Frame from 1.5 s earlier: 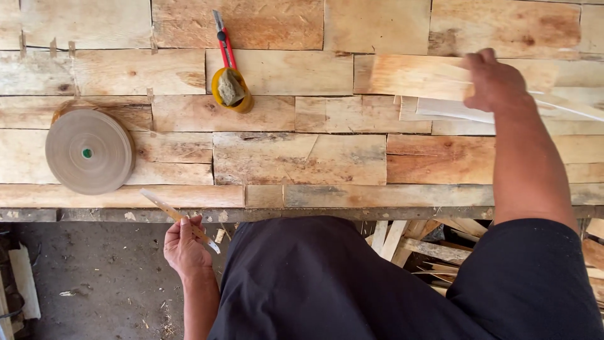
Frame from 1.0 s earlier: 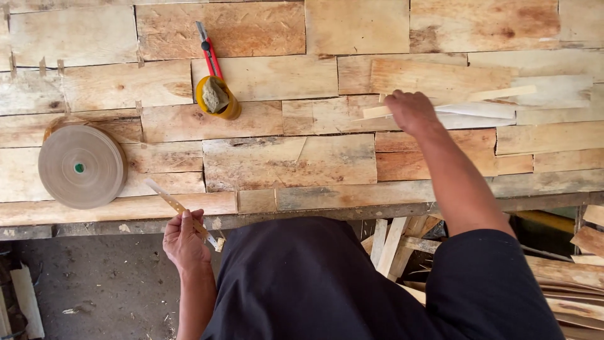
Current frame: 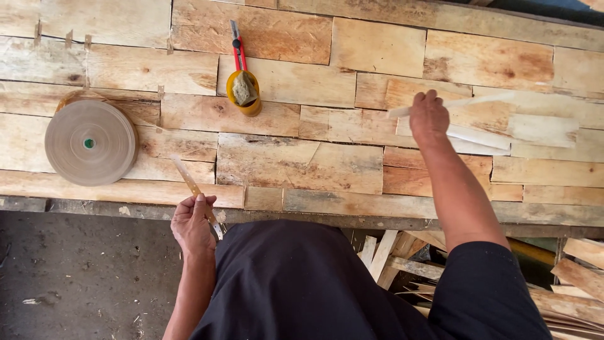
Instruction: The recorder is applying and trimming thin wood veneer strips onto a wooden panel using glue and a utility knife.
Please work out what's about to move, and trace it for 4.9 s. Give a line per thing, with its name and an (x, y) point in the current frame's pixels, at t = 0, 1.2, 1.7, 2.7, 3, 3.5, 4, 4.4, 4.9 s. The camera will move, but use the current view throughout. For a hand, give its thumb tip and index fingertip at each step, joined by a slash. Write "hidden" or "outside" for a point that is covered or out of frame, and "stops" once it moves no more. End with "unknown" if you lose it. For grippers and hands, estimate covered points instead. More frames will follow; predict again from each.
narrow pale veneer strip: (451, 103) (388, 76) (173, 240) (116, 252) (81, 214) (229, 127) (530, 243) outside outside
thin wood sliver: hidden (403, 74) (412, 103) stops
strip of brown paper tape: (196, 192) (220, 189) (174, 225) (118, 237) (113, 205) (229, 168) (265, 136) (303, 131) (292, 131)
left hand: (199, 195)/(200, 196) (217, 194)/(218, 194) (172, 223)/(175, 223) (126, 242)/(129, 241) (122, 210)/(118, 211) (232, 178)/(232, 173) (265, 147)/(267, 141) (301, 136)/(301, 135) (300, 141)/(295, 138)
right hand: (418, 110)/(423, 100) (385, 105)/(382, 97) (220, 232)/(200, 225) (207, 221)/(198, 208) (192, 222)/(182, 207) (275, 192)/(275, 187) (452, 227)/(455, 225) (566, 288)/(562, 295) outside

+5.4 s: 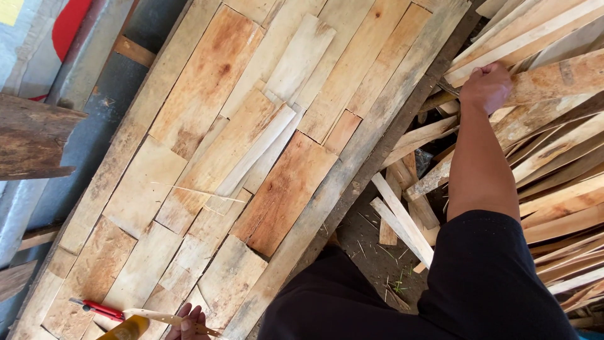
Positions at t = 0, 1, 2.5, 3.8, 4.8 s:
strip of brown paper tape: (172, 319) (182, 317) outside outside outside
left hand: (184, 320)/(187, 311) (186, 322)/(190, 317) outside outside outside
right hand: (475, 70)/(479, 74) (229, 234)/(226, 231) outside outside outside

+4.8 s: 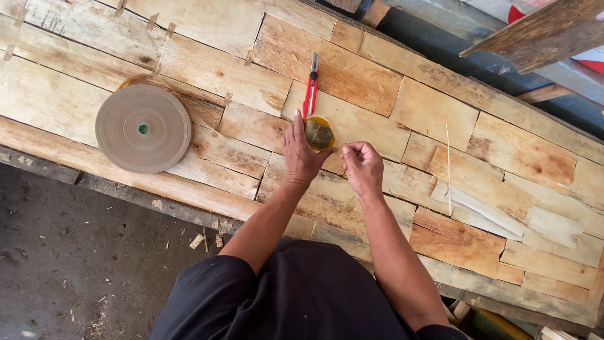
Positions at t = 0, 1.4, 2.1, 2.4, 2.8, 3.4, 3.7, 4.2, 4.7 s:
strip of brown paper tape: (338, 150) (339, 156) (326, 138) (335, 150) (344, 150) (329, 135) (331, 121) (335, 122) (291, 159)
left hand: (337, 150)/(296, 111) (320, 134)/(292, 123) (325, 133)/(295, 122) (324, 132)/(295, 123) (316, 151)/(293, 118) (310, 140)/(308, 138) (306, 137)/(303, 136) (304, 141)/(295, 140) (260, 182)/(251, 180)
right hand: (344, 147)/(344, 149) (352, 167)/(359, 164) (327, 141)/(337, 137) (347, 159)/(353, 154) (350, 153)/(362, 146) (346, 126)/(354, 122) (322, 140)/(344, 140) (312, 131)/(329, 130) (314, 131)/(329, 127)

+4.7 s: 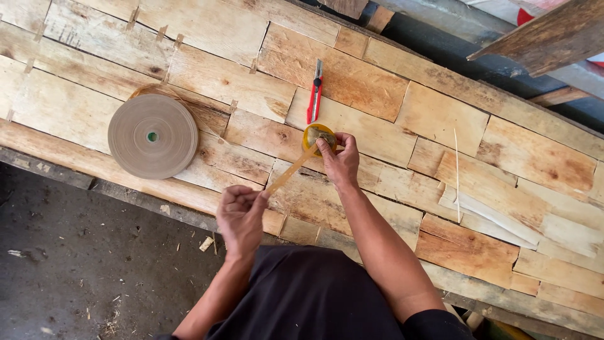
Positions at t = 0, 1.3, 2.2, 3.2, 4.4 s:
strip of brown paper tape: (294, 168) (323, 134) (290, 172) (254, 222) (308, 218)
left hand: (263, 191)/(254, 189) (309, 146)/(299, 143) (261, 197)/(251, 194) (211, 224)/(213, 205) (275, 223)/(259, 204)
right hand: (318, 140)/(334, 136) (323, 142)/(338, 133) (316, 139)/(337, 131) (293, 189)/(280, 191) (354, 215)/(354, 215)

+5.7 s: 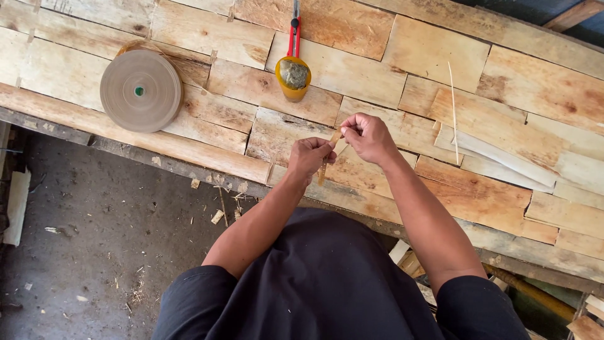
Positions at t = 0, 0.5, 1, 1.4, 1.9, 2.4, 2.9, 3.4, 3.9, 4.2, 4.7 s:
strip of brown paper tape: (328, 151) (333, 146) (332, 136) (334, 134) (334, 132) (334, 130) (334, 133) (333, 133) (336, 147) (316, 163) (275, 162)
left hand: (333, 141)/(334, 147) (337, 141)/(335, 147) (334, 132)/(333, 142) (334, 131)/(333, 141) (332, 133)/(334, 143) (332, 134)/(333, 143) (334, 131)/(335, 142) (333, 134)/(333, 137) (338, 142)/(340, 142) (315, 141)/(317, 142) (270, 158)/(270, 155)
right hand: (342, 130)/(344, 130) (340, 127)/(341, 127) (337, 122)/(340, 122) (337, 123)/(339, 122) (340, 119)/(345, 119) (336, 119)/(349, 118) (333, 133)/(349, 116) (332, 132)/(350, 115) (332, 130)/(349, 113) stops

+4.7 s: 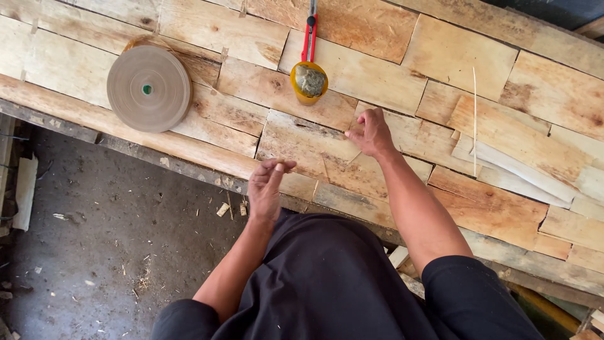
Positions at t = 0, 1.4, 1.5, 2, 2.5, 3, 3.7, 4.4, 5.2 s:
strip of brown paper tape: (286, 170) (242, 149) (241, 149) (240, 143) (260, 140) (266, 116) (270, 116) stops
left hand: (281, 166)/(282, 163) (244, 150)/(246, 150) (243, 150)/(246, 149) (243, 140)/(246, 138) (259, 137)/(258, 138) (263, 115)/(265, 128) (264, 116)/(266, 126) (266, 115)/(264, 121) (268, 115)/(266, 126)
right hand: (347, 134)/(362, 122) (240, 148)/(242, 144) (239, 147)/(243, 144) (235, 137)/(239, 135) (263, 120)/(267, 123) (269, 103)/(272, 101) (271, 104)/(277, 103) (274, 101)/(282, 99) (266, 112)/(279, 101)

